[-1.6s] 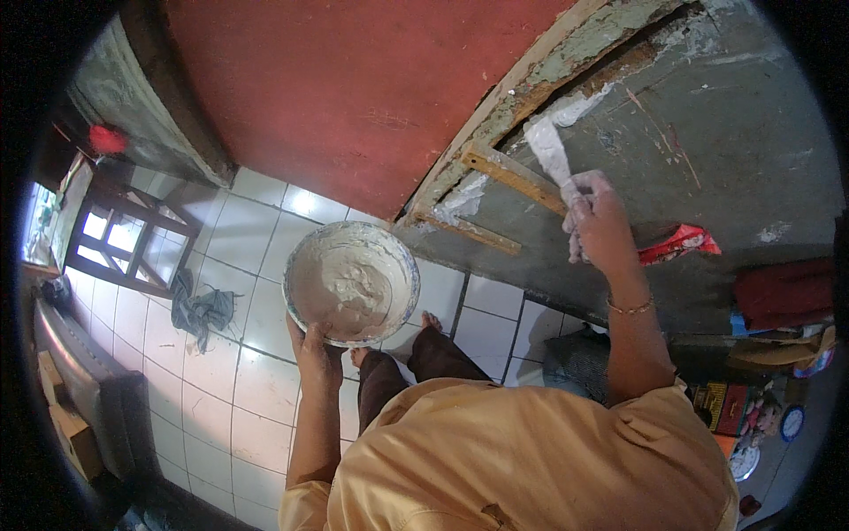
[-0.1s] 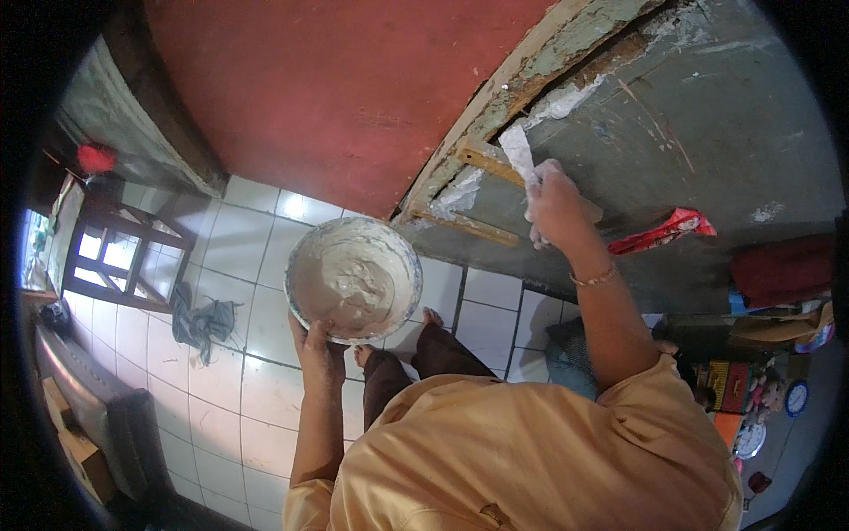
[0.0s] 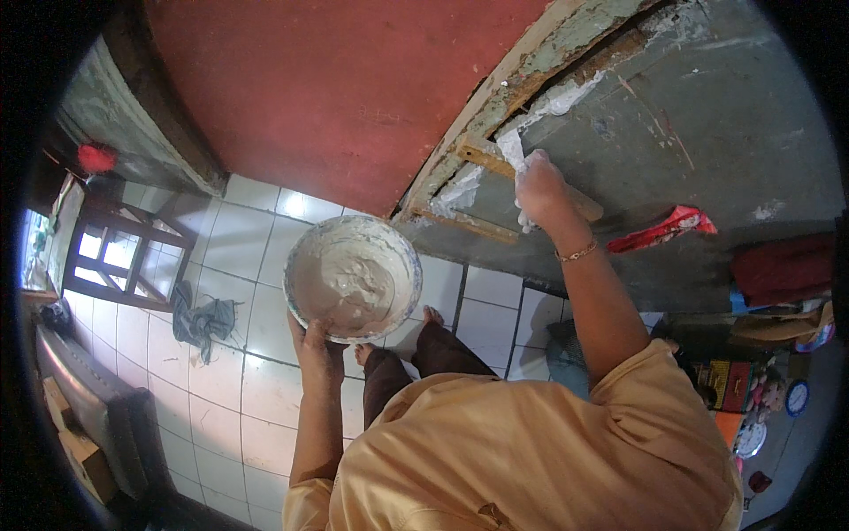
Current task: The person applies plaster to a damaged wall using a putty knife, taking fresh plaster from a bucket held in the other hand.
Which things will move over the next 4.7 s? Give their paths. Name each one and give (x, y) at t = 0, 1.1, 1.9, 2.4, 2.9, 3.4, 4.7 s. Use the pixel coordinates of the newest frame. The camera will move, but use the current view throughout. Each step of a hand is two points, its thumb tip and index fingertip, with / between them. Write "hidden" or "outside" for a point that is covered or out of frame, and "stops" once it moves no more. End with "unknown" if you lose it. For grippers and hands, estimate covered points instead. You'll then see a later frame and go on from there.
round plaster bucket: (352, 279) (353, 282) (392, 281) (397, 281) (395, 280) (385, 281) (392, 287)
plaster-coated putty knife: (519, 162) (629, 131) (599, 121) (613, 127) (615, 119) (668, 134) (662, 107)
left hand: (321, 319)/(304, 290) (327, 322)/(306, 294) (369, 324)/(342, 294) (374, 322)/(348, 291) (370, 322)/(347, 294) (362, 325)/(337, 296) (372, 333)/(348, 299)
right hand: (521, 175)/(526, 174) (649, 173)/(642, 151) (631, 170)/(627, 146) (654, 179)/(649, 149) (651, 147)/(630, 133) (711, 184)/(698, 161) (701, 167)/(692, 147)

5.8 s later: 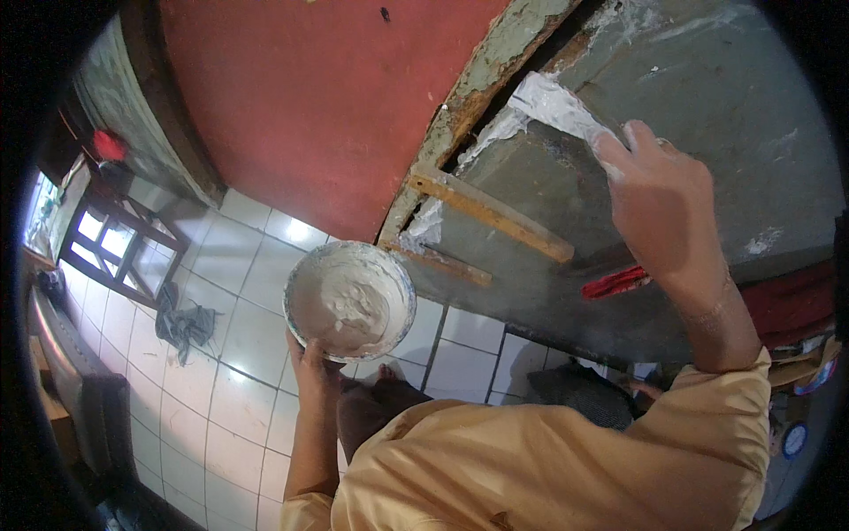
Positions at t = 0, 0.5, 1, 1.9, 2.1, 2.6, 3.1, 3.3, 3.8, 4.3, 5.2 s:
round plaster bucket: (350, 301) (355, 304) (360, 311) (356, 316) (356, 316) (354, 315) (353, 315) (358, 309) (370, 313) (374, 313) (355, 301)
plaster-coated putty knife: (573, 119) (554, 136) (561, 97) (531, 103) (500, 160) (483, 186) (507, 167) (542, 138) (554, 144) (590, 115) (652, 121)
left hand: (321, 341)/(305, 310) (326, 345)/(310, 310) (334, 348)/(318, 321) (335, 353)/(316, 324) (334, 353)/(316, 323) (333, 352)/(314, 322) (329, 350)/(313, 321) (331, 349)/(314, 319) (335, 355)/(317, 316) (338, 353)/(317, 316) (317, 345)/(302, 302)
right hand: (615, 171)/(606, 155) (589, 198)/(579, 182) (618, 130)/(607, 113) (568, 111)/(566, 104) (549, 163)/(546, 155) (518, 207)/(519, 202) (551, 199)/(539, 188) (599, 171)/(575, 152) (614, 194)/(594, 170) (641, 185)/(632, 163) (697, 180)/(689, 162)

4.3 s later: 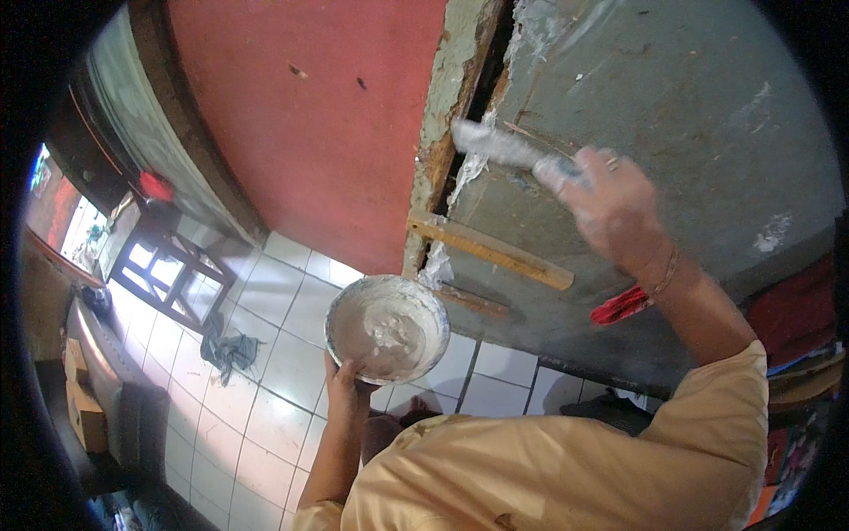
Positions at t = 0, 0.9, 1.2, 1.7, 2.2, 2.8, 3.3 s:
round plaster bucket: (387, 329) (371, 319) (361, 303) (344, 298) (346, 300) (355, 311) (360, 320)
plaster-coated putty knife: (517, 153) (545, 145) (528, 164) (504, 193) (480, 237) (464, 207) (426, 193)
left hand: (355, 357)/(342, 333) (339, 350)/(331, 321) (326, 337)/(321, 302) (309, 328)/(307, 296) (309, 329)/(310, 302) (323, 337)/(322, 313) (331, 345)/(330, 324)
right hand: (572, 199)/(561, 182) (592, 179)/(583, 167) (567, 214)/(561, 197) (528, 240)/(520, 218) (500, 276)/(493, 258) (487, 239)/(483, 227) (443, 198)/(441, 194)

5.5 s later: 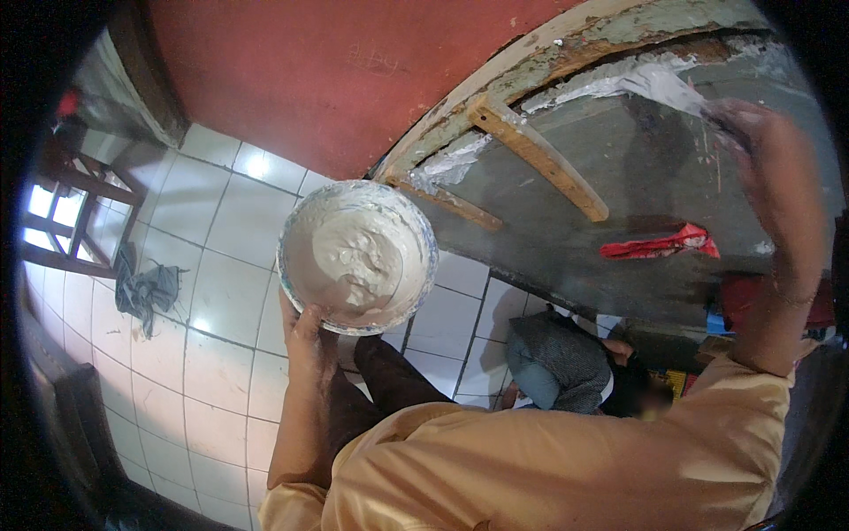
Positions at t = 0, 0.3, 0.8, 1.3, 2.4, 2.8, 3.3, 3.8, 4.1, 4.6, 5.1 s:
round plaster bucket: (357, 258) (350, 260) (353, 260) (349, 260) (351, 263) (353, 261) (383, 265) (437, 247) (447, 259) (422, 231) (381, 211)
plaster-coated putty knife: (683, 97) (572, 157) (605, 94) (573, 105) (581, 139) (543, 131) (572, 223) (554, 269) (528, 291) (503, 315) (454, 270)
left hand: (319, 305)/(299, 266) (315, 311)/(295, 269) (318, 311)/(297, 268) (317, 311)/(297, 267) (318, 313)/(296, 272) (319, 311)/(298, 267) (329, 315)/(309, 259) (316, 264)/(329, 216) (347, 266)/(347, 221) (326, 253)/(329, 209) (317, 254)/(290, 211)
right hand: (721, 130)/(712, 107) (616, 177)/(613, 172) (646, 117)/(636, 106) (609, 112)/(607, 110) (618, 175)/(611, 166) (595, 158)/(579, 142) (644, 265)/(618, 245) (611, 312)/(592, 284) (577, 326)/(555, 307) (561, 319)/(542, 308) (509, 297)/(488, 287)

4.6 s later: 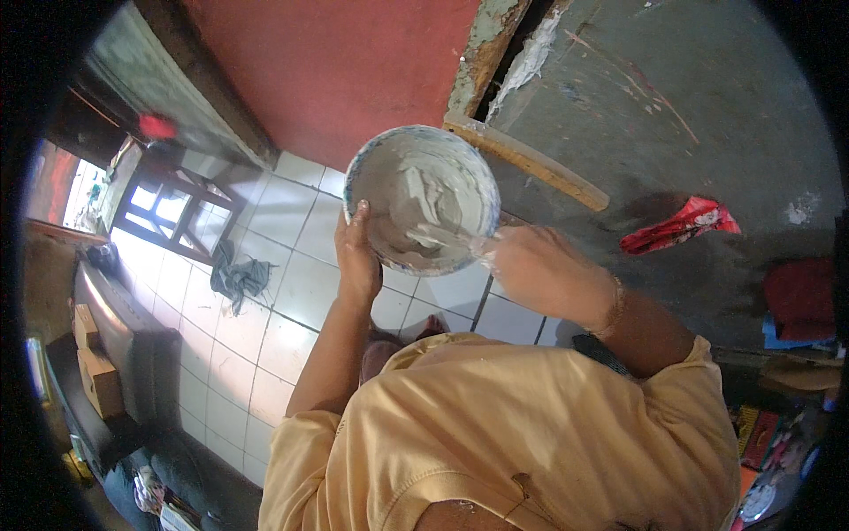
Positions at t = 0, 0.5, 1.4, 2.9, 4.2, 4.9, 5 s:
round plaster bucket: (422, 200) (399, 190) (387, 242) (412, 263) (436, 234) (457, 228) (457, 228)
plaster-coated putty knife: (459, 243) (441, 223) (412, 266) (434, 283) (500, 222) (505, 179) (507, 175)
left hand: (361, 204)/(371, 190) (360, 208)/(351, 191) (343, 234)/(354, 229) (383, 236)/(391, 243) (393, 235)/(405, 233) (422, 236)/(432, 232) (422, 236)/(432, 232)
right hand: (501, 247)/(495, 245) (478, 241)/(468, 238) (431, 276)/(426, 268) (458, 277)/(443, 276) (511, 237)/(505, 234) (509, 203)/(504, 189) (511, 199)/(505, 185)

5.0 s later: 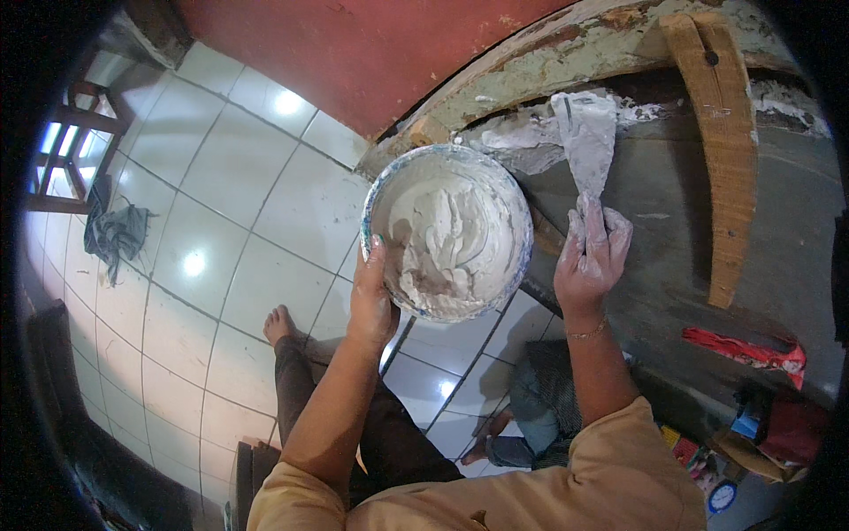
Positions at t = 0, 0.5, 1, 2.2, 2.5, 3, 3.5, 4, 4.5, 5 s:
round plaster bucket: (446, 232) (448, 229) (435, 231) (442, 230) (439, 232) (438, 231) (439, 233) (437, 231) (402, 242) (273, 270)
plaster-coated putty knife: (590, 175) (591, 186) (591, 239) (595, 195) (610, 217) (624, 227) (617, 163) (610, 247) (561, 219) (471, 170)
left hand: (376, 240)/(392, 224) (378, 234)/(394, 216) (361, 234)/(376, 216) (367, 227)/(381, 209) (368, 228)/(382, 212) (363, 230)/(377, 212) (369, 233)/(383, 216) (361, 237)/(373, 217) (321, 256)/(344, 242) (204, 297)/(228, 272)
right hand: (577, 221)/(585, 197) (587, 238)/(590, 205) (588, 310)/(599, 274) (600, 259)/(604, 223) (616, 274)/(618, 241) (617, 286)/(630, 252) (613, 237)/(617, 186) (628, 317)/(637, 267) (579, 281)/(584, 241) (473, 240)/(482, 180)

